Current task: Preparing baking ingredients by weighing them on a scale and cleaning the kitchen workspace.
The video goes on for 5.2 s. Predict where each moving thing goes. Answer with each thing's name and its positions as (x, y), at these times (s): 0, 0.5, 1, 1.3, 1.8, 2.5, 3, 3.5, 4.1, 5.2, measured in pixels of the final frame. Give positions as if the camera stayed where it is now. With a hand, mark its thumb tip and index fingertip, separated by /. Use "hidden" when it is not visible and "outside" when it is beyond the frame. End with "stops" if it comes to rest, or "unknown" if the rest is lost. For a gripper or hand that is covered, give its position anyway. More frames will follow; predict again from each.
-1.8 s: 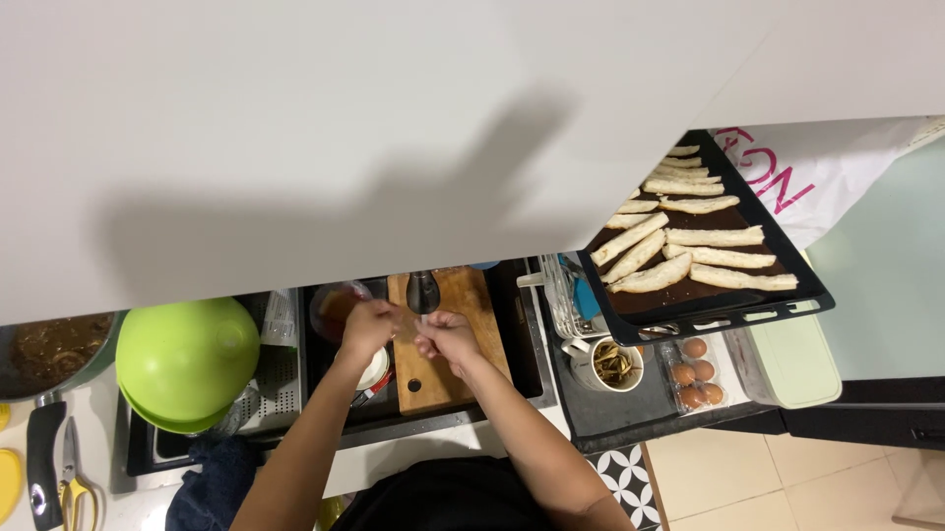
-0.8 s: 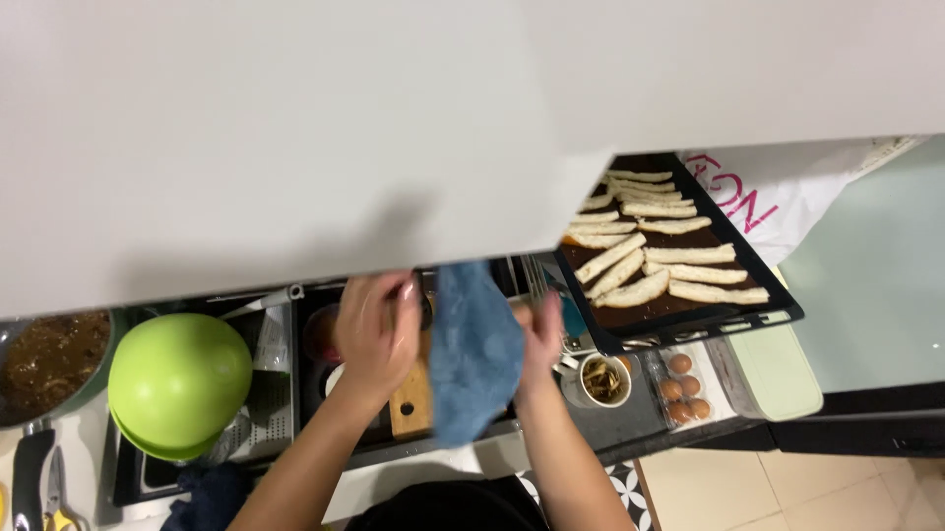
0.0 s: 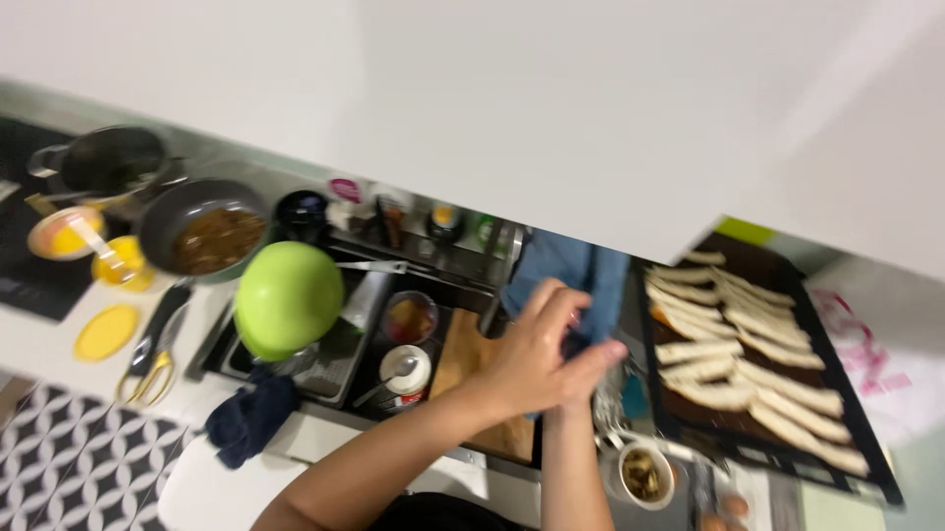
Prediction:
blue hand towel: (569, 288) (576, 270) (578, 329) (566, 299) (544, 292) (576, 334) (556, 307) (552, 295) (556, 291) hidden
left hand: (610, 336)/(584, 297) (607, 322)/(586, 300) (582, 319)/(588, 297) (583, 320)/(597, 308) (588, 328)/(568, 301) (585, 339)/(591, 319) (556, 326)/(565, 331) (561, 312)/(562, 285) (551, 346)/(554, 360) unknown
right hand: (599, 327)/(572, 302) (615, 314)/(591, 288) (575, 325)/(581, 297) (604, 324)/(573, 308) (589, 344)/(560, 334) (564, 348)/(566, 322) (586, 339)/(574, 327) (566, 341)/(562, 307) (580, 333)/(562, 316) outside

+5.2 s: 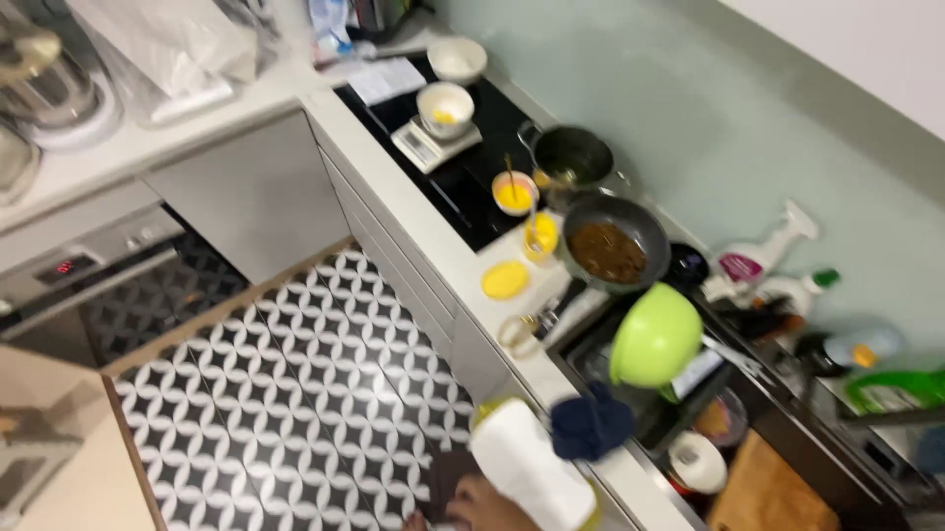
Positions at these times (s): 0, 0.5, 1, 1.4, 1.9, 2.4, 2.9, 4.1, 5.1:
blue and white sugar bag: (331, 27) (331, 27) (331, 27) (331, 27) outside (381, 19) (412, 34) (420, 41) (415, 31)
right hand: (457, 518)/(460, 503) (394, 250)/(403, 236) (410, 154)/(427, 143) (395, 134)/(413, 125) (358, 71)/(364, 68) (382, 19)/(386, 20) (438, 39)/(444, 38) (447, 63)/(451, 59) (444, 50)/(448, 42)

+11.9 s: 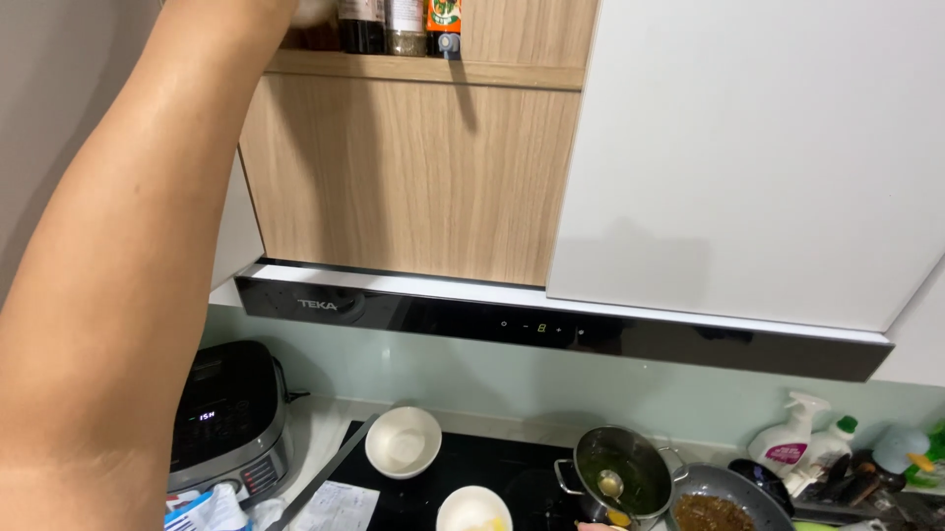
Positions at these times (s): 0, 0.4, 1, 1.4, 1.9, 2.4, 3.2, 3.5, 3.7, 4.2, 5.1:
clear salt jar: hidden (375, 279) outside outside outside outside (514, 530) (532, 519) (550, 517) (554, 530) outside
small black spoon: hidden hidden hidden outside outside (507, 514) (503, 509) (503, 500) (483, 498) (458, 500) (508, 516)

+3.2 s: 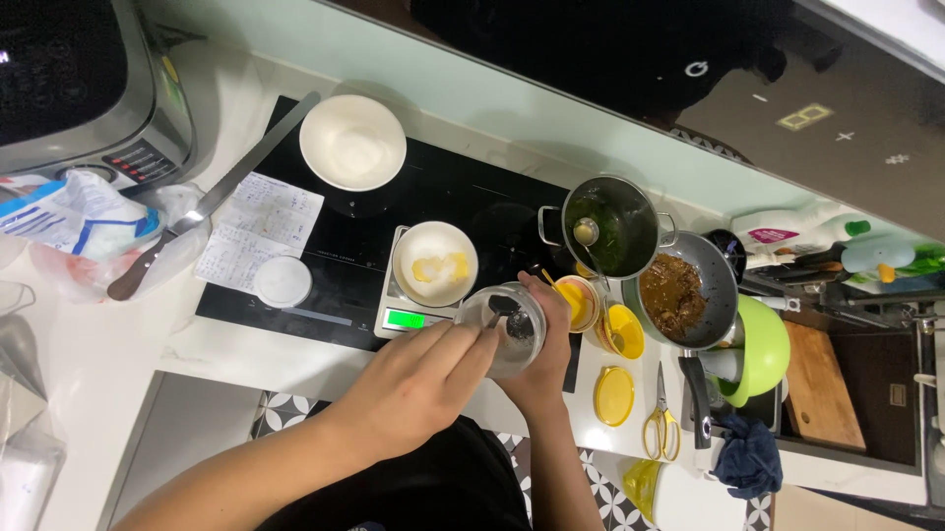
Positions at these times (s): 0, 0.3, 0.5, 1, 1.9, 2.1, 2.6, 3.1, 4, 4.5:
clear salt jar: (502, 329) (520, 308) (539, 303) (541, 318) (503, 329) (513, 317) (495, 309) (448, 314) hidden hidden
small black spoon: (496, 314) (501, 315) (474, 301) (434, 268) (499, 315) (501, 320) (453, 292) (454, 307) hidden hidden
left hand: (464, 380)/(493, 321) (455, 393)/(479, 351) (417, 363)/(442, 327) (377, 277)/(382, 270) (457, 364)/(490, 329) (445, 372)/(477, 337) (405, 283)/(402, 270) (303, 303)/(263, 264) unknown
right hand: (484, 323)/(535, 289) (492, 327)/(550, 274) (509, 325)/(571, 282) (510, 335)/(576, 292) (484, 330)/(530, 292) (490, 339)/(545, 285) (475, 334)/(528, 286) (428, 351)/(469, 282) (434, 242)/(468, 159) (410, 300)/(470, 229)

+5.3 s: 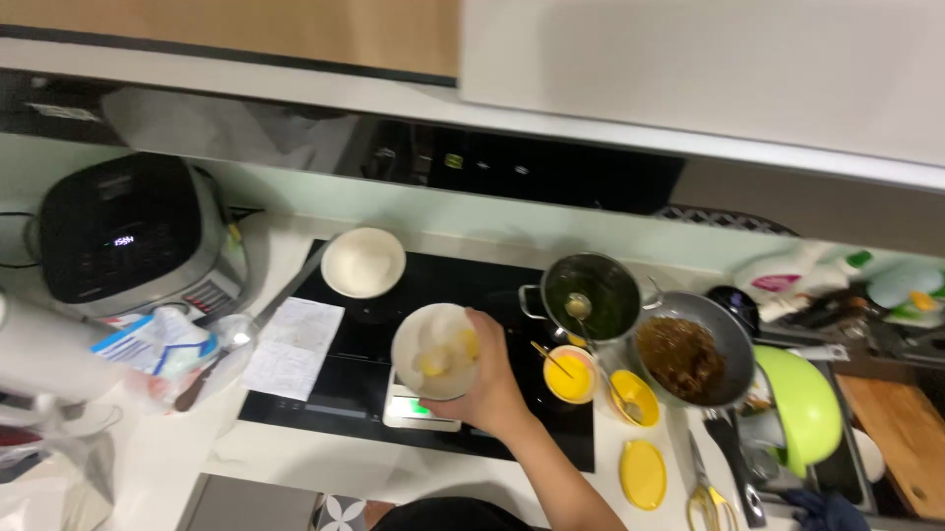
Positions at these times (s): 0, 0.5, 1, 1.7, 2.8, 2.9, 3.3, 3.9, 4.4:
white bowl with butter: (439, 351) (488, 396) (496, 486) outside outside outside hidden hidden hidden
right hand: (426, 405)/(472, 314) (477, 458)/(522, 357) outside/(544, 447) outside outside outside unknown

